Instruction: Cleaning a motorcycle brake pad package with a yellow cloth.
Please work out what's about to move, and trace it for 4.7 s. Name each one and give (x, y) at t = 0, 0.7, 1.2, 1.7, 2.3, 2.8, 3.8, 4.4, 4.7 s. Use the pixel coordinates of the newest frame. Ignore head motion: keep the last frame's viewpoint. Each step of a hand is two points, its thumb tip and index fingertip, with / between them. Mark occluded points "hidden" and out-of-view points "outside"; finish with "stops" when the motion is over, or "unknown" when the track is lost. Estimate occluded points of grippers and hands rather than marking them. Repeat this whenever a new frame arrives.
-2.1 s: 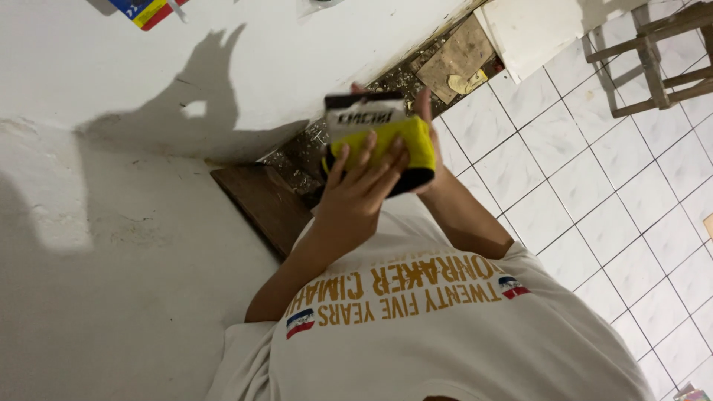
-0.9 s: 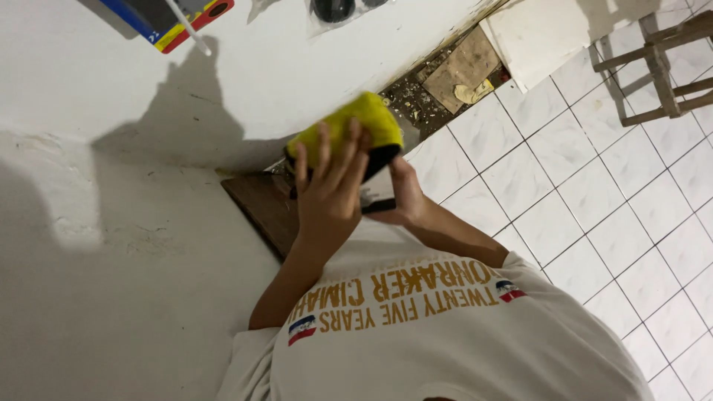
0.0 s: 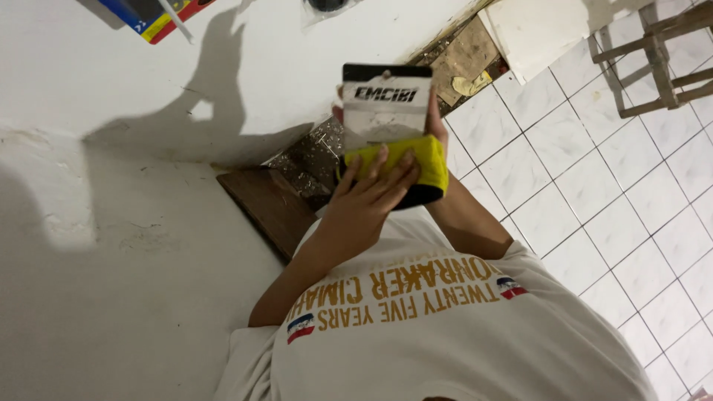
black and white EMCIBI brake pad package: (385, 123) (376, 125) (394, 98) (382, 123) (372, 137) (365, 163) (370, 129) (368, 130) (350, 179)
yellow cloth with black trim: (398, 173) (375, 148) (377, 151) (357, 134) (354, 133) (340, 132) (396, 160) (399, 167) (349, 128)
left hand: (383, 198)/(414, 171) (374, 187)/(386, 154) (370, 185)/(374, 145) (358, 170)/(345, 132) (355, 171)/(345, 133) (355, 167)/(337, 131) (390, 194)/(400, 154) (390, 198)/(401, 164) (358, 166)/(357, 127)
right hand: (431, 94)/(368, 87) (432, 114)/(374, 129) (455, 81)/(373, 63) (436, 104)/(366, 102) (420, 118)/(366, 124) (401, 140)/(353, 152) (380, 140)/(336, 140) (389, 107)/(336, 123) (374, 157)/(348, 168)

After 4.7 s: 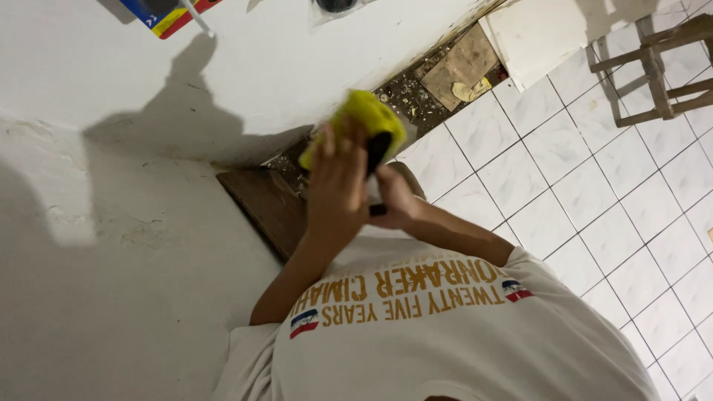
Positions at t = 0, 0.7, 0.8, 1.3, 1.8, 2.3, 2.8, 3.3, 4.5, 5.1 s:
black and white EMCIBI brake pad package: (354, 184) (354, 187) (350, 158) (359, 182) (364, 184) (356, 165) (378, 137) (385, 132) (397, 121) (379, 142)
yellow cloth with black trim: (356, 134) (341, 131) (365, 143) (339, 127) (360, 138) (382, 151) (398, 167) (401, 172) (382, 153) (342, 134)
left hand: (364, 171)/(365, 133) (347, 164)/(346, 130) (355, 173)/(362, 140) (341, 168)/(338, 131) (363, 176)/(373, 140) (380, 187)/(395, 155) (390, 199)/(407, 163) (386, 193)/(400, 169) (375, 183)/(371, 146) (350, 168)/(331, 133)
right hand: (379, 163)/(352, 173) (372, 154)/(339, 164) (386, 148)/(352, 158) (387, 149)/(347, 154) (399, 154)/(348, 152) (402, 137)/(345, 150) (441, 104)/(354, 117) (448, 103)/(366, 110) (462, 107)/(377, 101) (414, 134)/(360, 130)

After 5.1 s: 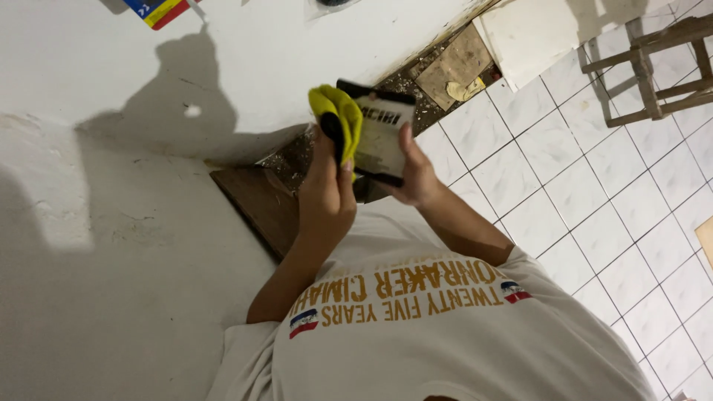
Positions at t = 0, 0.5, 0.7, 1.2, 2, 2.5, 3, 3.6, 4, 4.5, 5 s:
black and white EMCIBI brake pad package: (374, 134) (361, 162) (386, 109) (362, 160) (400, 103) (366, 127) (379, 129) (355, 168) (357, 161) (361, 180) (370, 147)
yellow cloth with black trim: (336, 126) (327, 115) (388, 146) (359, 125) (400, 163) (388, 147) (406, 169) (367, 126) (366, 117) (378, 139) (401, 158)
left hand: (345, 161)/(325, 126) (331, 156)/(310, 120) (372, 176)/(359, 140) (356, 159)/(339, 122) (390, 197)/(406, 161) (376, 180)/(382, 147) (398, 200)/(415, 169) (368, 168)/(371, 131) (371, 167)/(379, 139) (377, 178)/(388, 147) (391, 191)/(411, 171)
right hand: (410, 125)/(355, 122) (391, 145)/(344, 150) (421, 105)/(364, 100) (407, 124)/(345, 127) (448, 88)/(383, 76) (402, 106)/(368, 121) (422, 87)/(354, 89) (386, 135)/(346, 140) (390, 127)/(346, 125) (436, 107)/(375, 85) (447, 102)/(394, 65)

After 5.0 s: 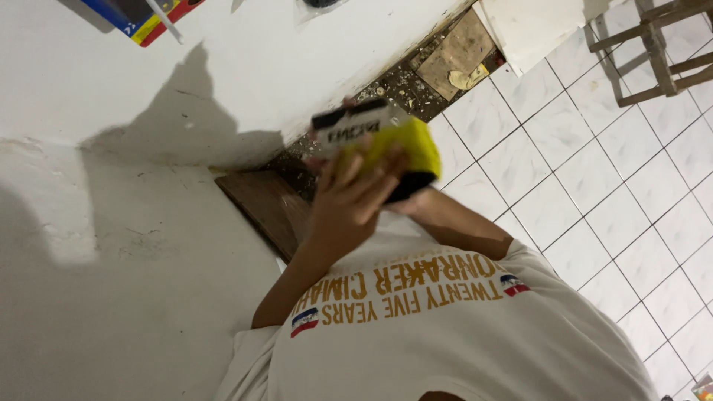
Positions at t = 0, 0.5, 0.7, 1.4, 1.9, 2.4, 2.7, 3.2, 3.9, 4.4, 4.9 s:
black and white EMCIBI brake pad package: (359, 150) (380, 126) (374, 125) (382, 136) (374, 146) (372, 152) (372, 148) (368, 154) (379, 151) (381, 157) (379, 158)
yellow cloth with black trim: (392, 159) (397, 164) (386, 157) (399, 177) (400, 183) (397, 173) (394, 168) (390, 164) (401, 167) stops
left hand: (384, 192)/(403, 172) (380, 195)/(404, 174) (366, 185)/(386, 158) (381, 205)/(409, 186) (382, 208)/(410, 190) (382, 201)/(407, 181) (374, 195)/(388, 174) (378, 189)/(391, 166) (389, 196)/(411, 174) stops
right hand: (433, 101)/(379, 66) (429, 129)/(369, 86) (406, 114)/(362, 104) (424, 164)/(365, 123) (418, 144)/(360, 101) (413, 136)/(363, 119) (382, 159)/(349, 157) (382, 159)/(349, 152) (399, 154)/(358, 153) (424, 174)/(368, 141) (416, 164)/(367, 145)

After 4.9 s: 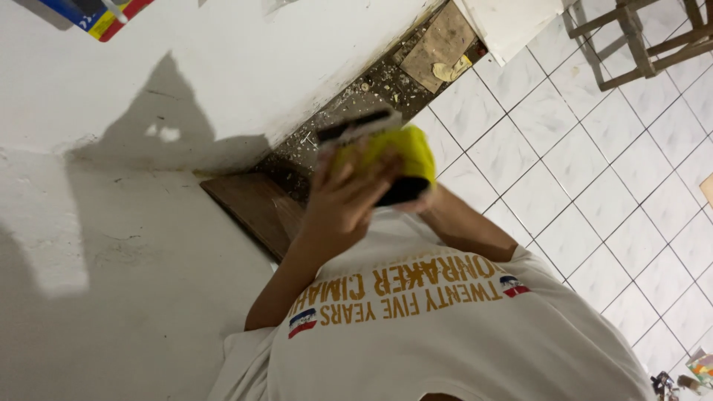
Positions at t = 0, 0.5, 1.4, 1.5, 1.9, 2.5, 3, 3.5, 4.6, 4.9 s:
black and white EMCIBI brake pad package: (363, 155) (352, 163) (372, 136) (369, 138) (381, 125) (372, 120) (359, 135) (361, 135) (366, 165) (382, 127)
yellow cloth with black trim: (387, 165) (381, 168) (394, 182) (388, 174) (389, 176) (366, 155) (358, 158) (336, 144) (315, 138) (395, 178)
left hand: (378, 193)/(400, 173) (374, 190)/(397, 173) (376, 199)/(395, 184) (375, 201)/(400, 182) (375, 194)/(400, 174) (369, 183)/(362, 159) (354, 177)/(342, 159) (334, 168)/(323, 148) (331, 161)/(320, 140) (380, 198)/(376, 178)
right hand: (401, 159)/(351, 142) (379, 144)/(331, 136) (398, 118)/(347, 111) (400, 110)/(354, 102) (432, 87)/(369, 81) (424, 92)/(365, 78) (404, 105)/(342, 85) (407, 109)/(346, 97) (399, 142)/(348, 139) (424, 102)/(364, 88)

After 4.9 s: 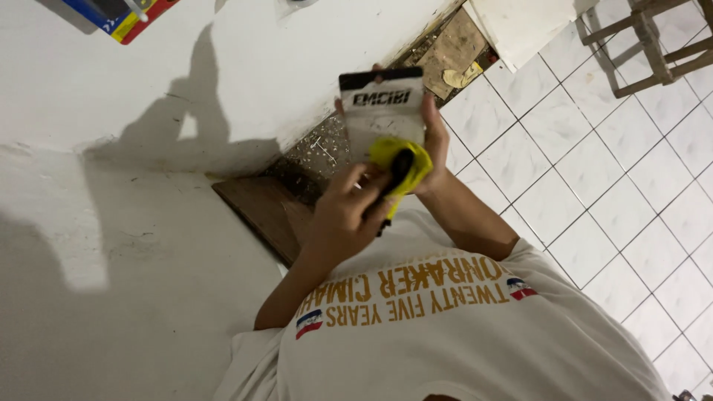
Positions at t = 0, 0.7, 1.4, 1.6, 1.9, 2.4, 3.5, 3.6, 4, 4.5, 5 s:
black and white EMCIBI brake pad package: (384, 123) (376, 122) (374, 131) (360, 186) (358, 130) (350, 153) (355, 175) (351, 134) (365, 138) (385, 108) (383, 111)
yellow cloth with black trim: (398, 173) (392, 172) (396, 168) (347, 139) (394, 170) (368, 159) (344, 135) (389, 162) (353, 139) (362, 144) (345, 140)
left hand: (383, 193)/(379, 173) (383, 191)/(379, 169) (389, 191)/(384, 171) (359, 167)/(348, 145) (381, 187)/(376, 166) (355, 171)/(348, 154) (343, 158)/(331, 138) (373, 179)/(366, 159) (365, 170)/(356, 148) (370, 170)/(363, 151) (358, 166)/(350, 148)
right hand: (426, 97)/(366, 84) (414, 88)/(357, 78) (400, 111)/(357, 96) (362, 153)/(334, 153) (396, 120)/(345, 99) (378, 131)/(338, 131) (368, 148)/(334, 146) (393, 136)/(343, 113) (411, 101)/(344, 90) (440, 86)/(377, 51) (425, 107)/(378, 51)

